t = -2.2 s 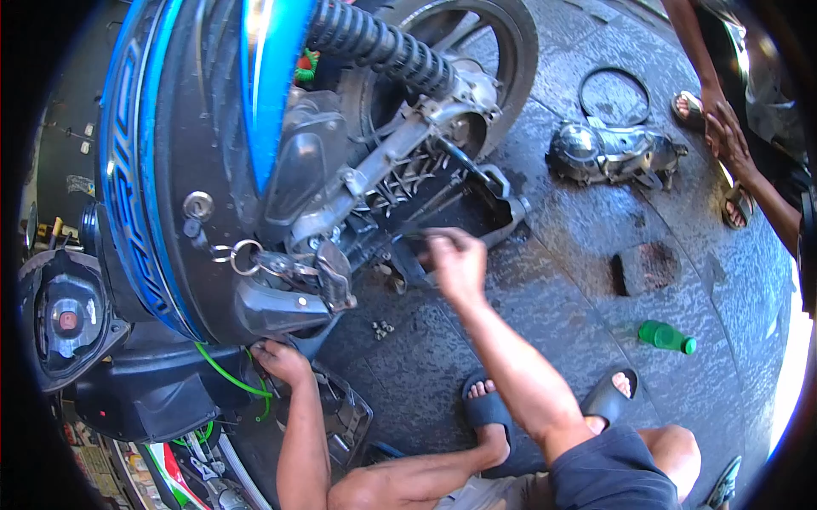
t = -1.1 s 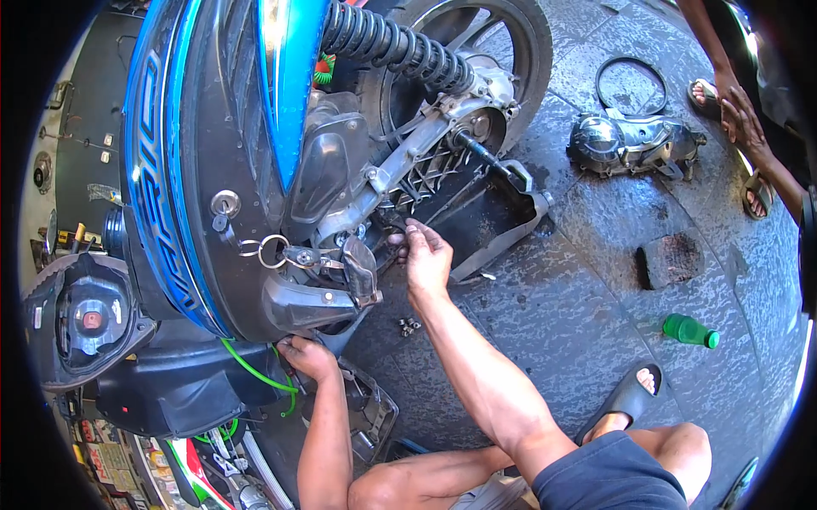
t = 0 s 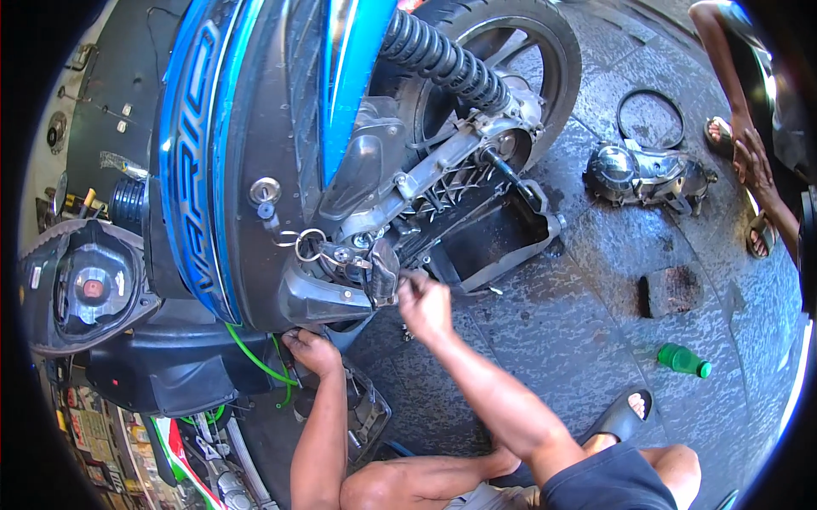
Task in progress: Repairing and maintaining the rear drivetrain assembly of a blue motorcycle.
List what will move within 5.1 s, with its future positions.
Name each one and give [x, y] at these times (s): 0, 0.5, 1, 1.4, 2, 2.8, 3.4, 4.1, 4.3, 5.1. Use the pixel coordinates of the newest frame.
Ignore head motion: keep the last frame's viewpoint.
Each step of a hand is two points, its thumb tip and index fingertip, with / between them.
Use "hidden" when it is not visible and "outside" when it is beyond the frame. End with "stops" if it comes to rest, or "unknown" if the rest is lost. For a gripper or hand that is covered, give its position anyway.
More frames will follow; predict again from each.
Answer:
small cleaning brush: [405, 274] [418, 263] [466, 261] [461, 266] hidden hidden hidden hidden hidden [446, 276]
left hand: [299, 331]/[298, 328] [300, 331]/[299, 326] [312, 324]/[308, 323] [323, 316]/[317, 315] [331, 308]/[322, 309] [327, 311]/[318, 309] [319, 317]/[312, 314] [315, 307]/[306, 306] [307, 316]/[304, 315] [303, 328]/[302, 327]
right hand: [409, 276]/[408, 268] [426, 265]/[425, 260] [461, 257]/[472, 256] [454, 265]/[470, 260] [492, 206]/[492, 174] [60, 212]/[130, 98] [71, 252]/[119, 139] [564, 226]/[563, 217] [508, 286]/[530, 261] [461, 270]/[461, 271]

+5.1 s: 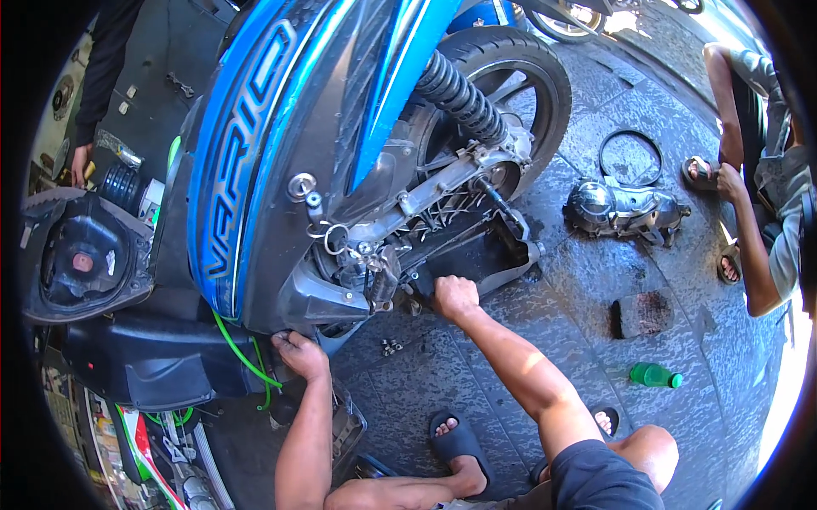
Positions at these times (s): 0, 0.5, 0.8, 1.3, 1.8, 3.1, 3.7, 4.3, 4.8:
small cleaning brush: [430, 296] [492, 241] [448, 269] [410, 253] [403, 260] [443, 263] [486, 250] [392, 247] [398, 244]
left hand: [290, 333]/[288, 333] [286, 333]/[283, 331] [277, 335]/[274, 332] [277, 335]/[271, 332] [276, 334]/[271, 331] [271, 336]/[264, 333] [279, 336]/[276, 333] stops
right hand: [445, 290]/[444, 292] [490, 252]/[493, 255] [456, 267]/[455, 263] [406, 255]/[409, 244] [400, 259]/[395, 251] [455, 266]/[451, 263] [486, 254]/[487, 254] [395, 271]/[391, 249] [400, 265]/[396, 249]

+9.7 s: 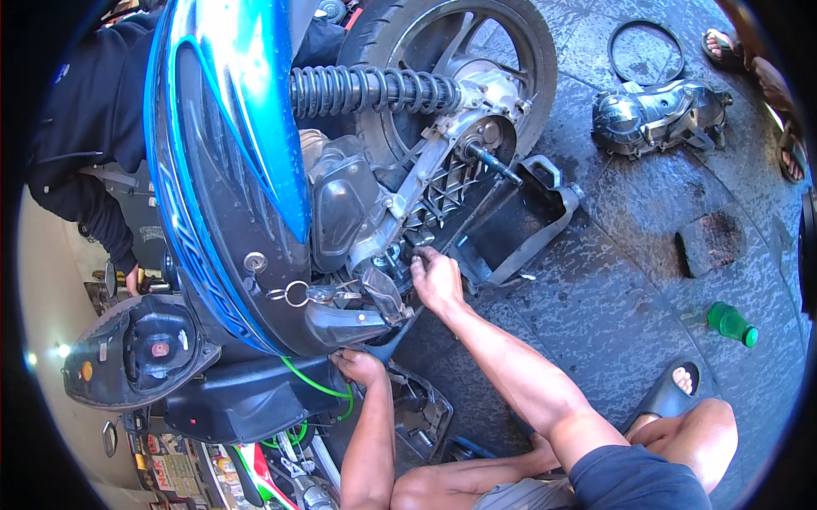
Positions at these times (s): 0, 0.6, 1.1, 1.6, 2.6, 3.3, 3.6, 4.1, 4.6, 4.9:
small cleaning brush: [414, 254] [420, 258] [421, 261] [497, 236] [432, 265] [413, 280] [412, 265] [417, 258] [418, 253] [406, 261]
right hand: [418, 259]/[418, 253] [423, 269]/[425, 255] [422, 270]/[423, 260] [509, 235]/[506, 233] [441, 277]/[439, 262] [421, 284]/[417, 278] [416, 276]/[417, 263] [421, 263]/[417, 258] [416, 263]/[411, 256] [412, 268]/[408, 256]

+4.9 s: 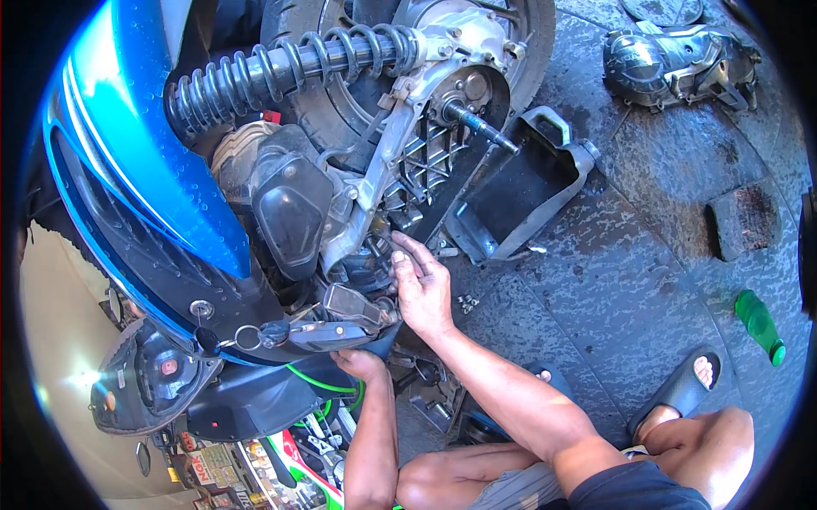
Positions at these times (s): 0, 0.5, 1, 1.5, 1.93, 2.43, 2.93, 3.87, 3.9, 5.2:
small cleaning brush: [391, 249] [387, 246] [376, 254] [458, 214] [537, 152] [384, 257] [368, 263] [372, 278] [365, 272] [378, 274]
right hand: [397, 256]/[393, 240] [401, 264]/[395, 249] [386, 267]/[378, 251] [484, 228]/[480, 217] [543, 174]/[548, 178] [391, 268]/[386, 251] [381, 268]/[375, 257] [387, 287]/[380, 277] [383, 282]/[376, 271] [399, 282]/[390, 277]

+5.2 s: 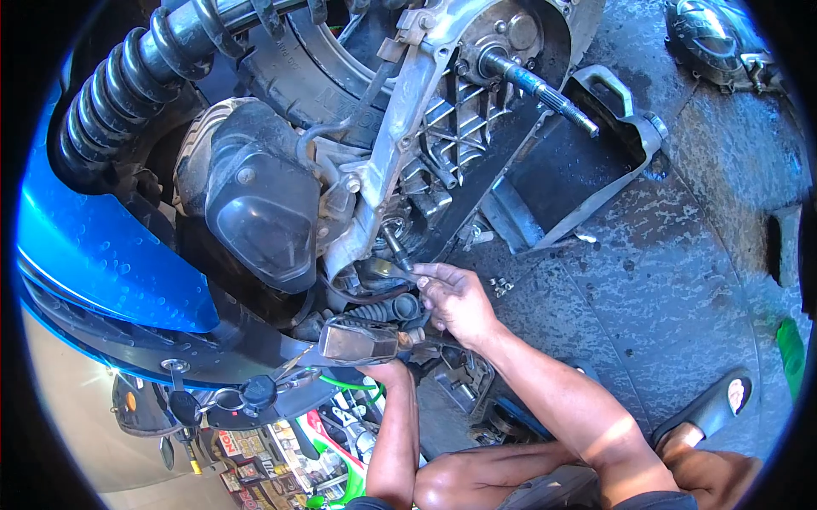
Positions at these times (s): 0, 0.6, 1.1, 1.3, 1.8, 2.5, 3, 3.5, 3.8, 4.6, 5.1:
small cleaning brush: [397, 272] [427, 287] [387, 262] [376, 263] [426, 268] [404, 274] [431, 242] [408, 246] [398, 249] [430, 264] [420, 263]
right hand: [421, 281]/[411, 273] [450, 298]/[448, 277] [402, 282]/[397, 263] [398, 281]/[391, 265] [443, 284]/[438, 269] [417, 281]/[413, 266] [446, 267]/[445, 251] [425, 277]/[426, 253] [418, 290]/[412, 258] [442, 277]/[438, 264] [428, 276]/[427, 254]

